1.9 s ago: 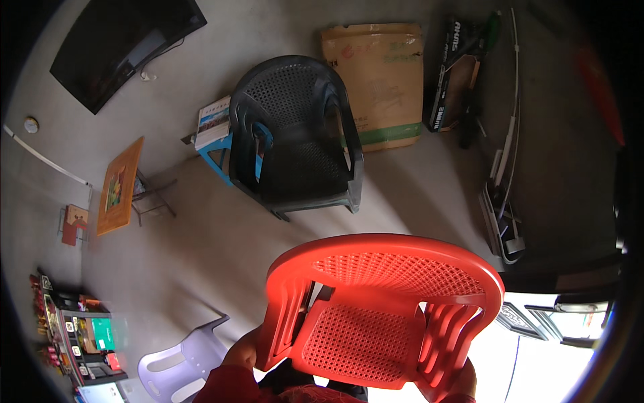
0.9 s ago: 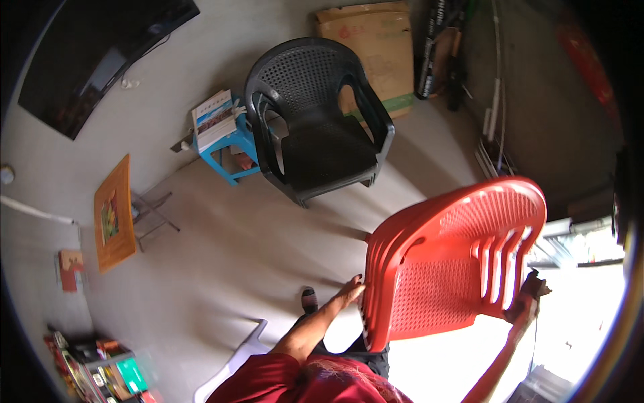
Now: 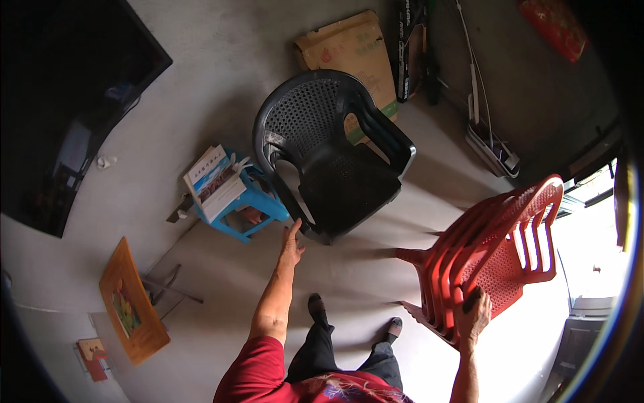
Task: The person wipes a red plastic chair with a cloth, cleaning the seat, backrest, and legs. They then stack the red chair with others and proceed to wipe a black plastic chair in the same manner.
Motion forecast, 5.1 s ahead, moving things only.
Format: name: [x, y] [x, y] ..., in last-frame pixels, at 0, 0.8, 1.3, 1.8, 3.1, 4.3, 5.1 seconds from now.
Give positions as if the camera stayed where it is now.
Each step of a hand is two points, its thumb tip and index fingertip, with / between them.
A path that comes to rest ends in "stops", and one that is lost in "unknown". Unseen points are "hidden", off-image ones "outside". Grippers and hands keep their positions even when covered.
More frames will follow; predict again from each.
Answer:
stack of red plastic chairs: [481, 260] [457, 260] [480, 282] [479, 297] [477, 241] [475, 223] [506, 230]
black plastic chair: [330, 153] [317, 170] [281, 244] [246, 303] [293, 379] stops
dark green plastic chair stack: [372, 131] [362, 141] [254, 290] [225, 345] outside stops
brown cloth: [471, 298] [480, 302] [473, 291] [473, 284] [545, 270] [565, 241] [552, 236]
left hand: [296, 223]/[287, 227] [298, 231]/[302, 233] [257, 308]/[266, 301] [222, 359]/[234, 352] [406, 295]/[408, 296] [411, 298]/[413, 294] [442, 296]/[439, 289]
right hand: [460, 297]/[477, 289] [475, 305]/[487, 290] [463, 291]/[480, 283] [464, 289]/[480, 278] [542, 259]/[549, 254] [564, 223]/[568, 213] [565, 216]/[567, 200]

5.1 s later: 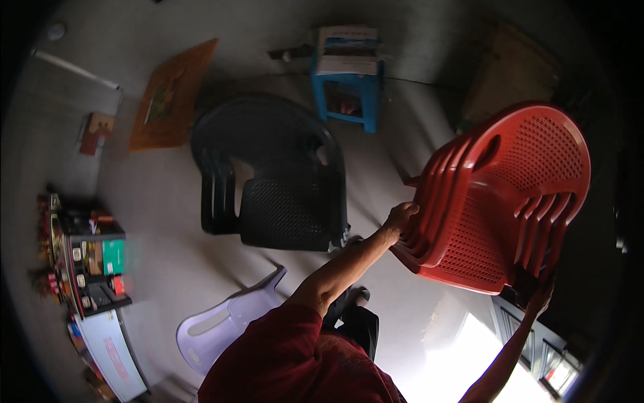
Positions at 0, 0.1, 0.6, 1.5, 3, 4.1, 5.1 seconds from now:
stack of red plastic chairs: [493, 196] [487, 192] [474, 227] stops
black plastic chair: [277, 176] [277, 176] [277, 176] [273, 178] [278, 184] [265, 183] [291, 164]
dark green plastic chair stack: [216, 196] [216, 196] [216, 196] [218, 176] [219, 188] [224, 179] hidden
brown cloth: [523, 289] [524, 284] [480, 329] [359, 338] [242, 293] [278, 302] [258, 306]
left hand: [416, 206]/[418, 205] [382, 223]/[385, 223] [276, 329]/[275, 329] [216, 216]/[213, 213] [201, 203]/[201, 205] [213, 198]/[208, 187] [241, 170]/[236, 161]
right hand: [544, 281]/[555, 272] [538, 278]/[545, 273] [487, 314]/[490, 314] [369, 339]/[371, 339] [227, 297]/[240, 291] [268, 297]/[274, 297] [253, 304]/[255, 302]

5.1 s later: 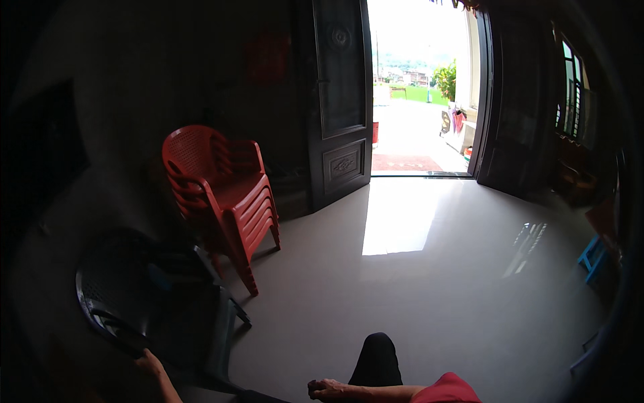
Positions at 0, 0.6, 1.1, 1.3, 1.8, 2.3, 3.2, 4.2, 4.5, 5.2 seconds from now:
brown cloth: [316, 388] [305, 382] [312, 384] [315, 382] [323, 382] [328, 388] [322, 390] [279, 333] [233, 263] [194, 249]
left hand: [143, 349]/[137, 356] [147, 347]/[147, 357] [148, 346]/[143, 355] [146, 348]/[139, 357] [144, 346]/[137, 357] [143, 347]/[137, 358] [146, 350]/[142, 362] [155, 357]/[144, 357] [156, 359]/[145, 358] [145, 355]/[140, 353]
right hand: [311, 393]/[314, 394] [303, 388]/[301, 387] [305, 387]/[305, 385] [310, 386]/[309, 383] [321, 387]/[320, 386] [329, 391]/[332, 392] [315, 388]/[318, 389] [272, 330]/[274, 329] [223, 259]/[228, 254] [193, 259]/[197, 244]

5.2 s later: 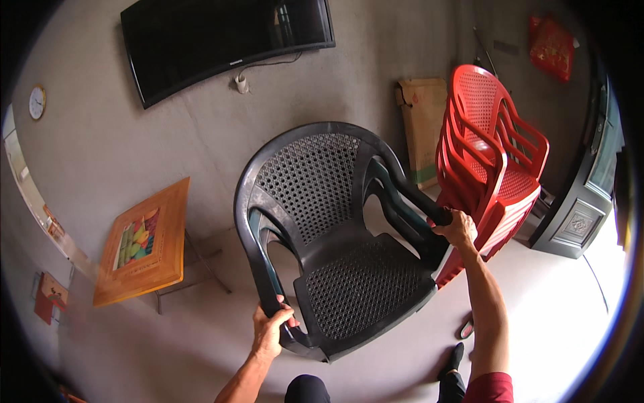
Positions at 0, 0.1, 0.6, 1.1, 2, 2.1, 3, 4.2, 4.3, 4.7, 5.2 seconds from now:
black plastic chair: [334, 242] [338, 228] [363, 208] [410, 251] [407, 253] [407, 251] [448, 279] [432, 252] [435, 262] [404, 287] [401, 283]
brown cloth: [445, 218] [458, 195] [567, 155] hidden hidden [601, 280] hidden hidden hidden outside [400, 389]
left hand: [288, 307]/[282, 296] [275, 297]/[271, 284] [132, 304]/[168, 275] [131, 337]/[164, 297] [196, 376]/[210, 324] [213, 376]/[224, 320] [297, 317]/[318, 291] [263, 297]/[285, 279] [251, 335]/[272, 309] [243, 322]/[244, 290] [290, 344]/[280, 330]
right hand: [436, 229]/[451, 213] [447, 209]/[464, 193] [548, 173]/[558, 156] unknown

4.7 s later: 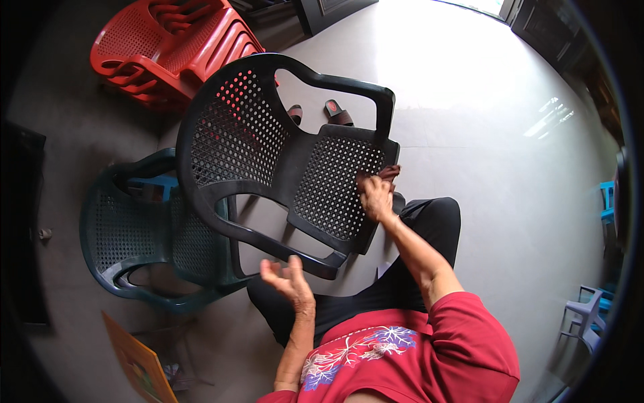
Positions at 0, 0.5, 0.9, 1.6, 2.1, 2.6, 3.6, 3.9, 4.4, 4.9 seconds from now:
black plastic chair: [290, 166] [287, 168] [285, 168] [277, 164] [285, 159] [284, 164] [291, 165] stops
brown cloth: [380, 178] [346, 189] [340, 145] [307, 145] [296, 172] [379, 154] [341, 228] [316, 210] [306, 215] [342, 239]
left hand: [291, 259]/[267, 263] [306, 229]/[297, 234] [311, 239]/[299, 250] [312, 237]/[300, 246] [310, 238]/[300, 246] [304, 232]/[295, 243] [302, 228]/[295, 237] [302, 230]/[295, 239] [301, 232]/[295, 241] [299, 227]/[293, 236]
right hand: [362, 197]/[364, 182] [350, 212]/[345, 194] [333, 170]/[336, 149] [312, 168]/[308, 150] [300, 195]/[294, 178] [374, 170]/[388, 149] [332, 255]/[326, 235] [301, 214]/[299, 198] [293, 227]/[282, 221] [350, 248]/[336, 241]

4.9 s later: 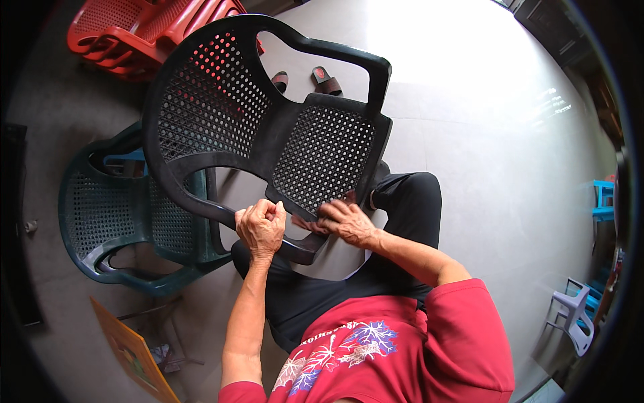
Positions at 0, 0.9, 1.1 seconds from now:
brown cloth: [327, 216] [371, 203] [358, 205]
right hand: [336, 225]/[321, 217] [360, 200]/[370, 204] [348, 225]/[352, 216]

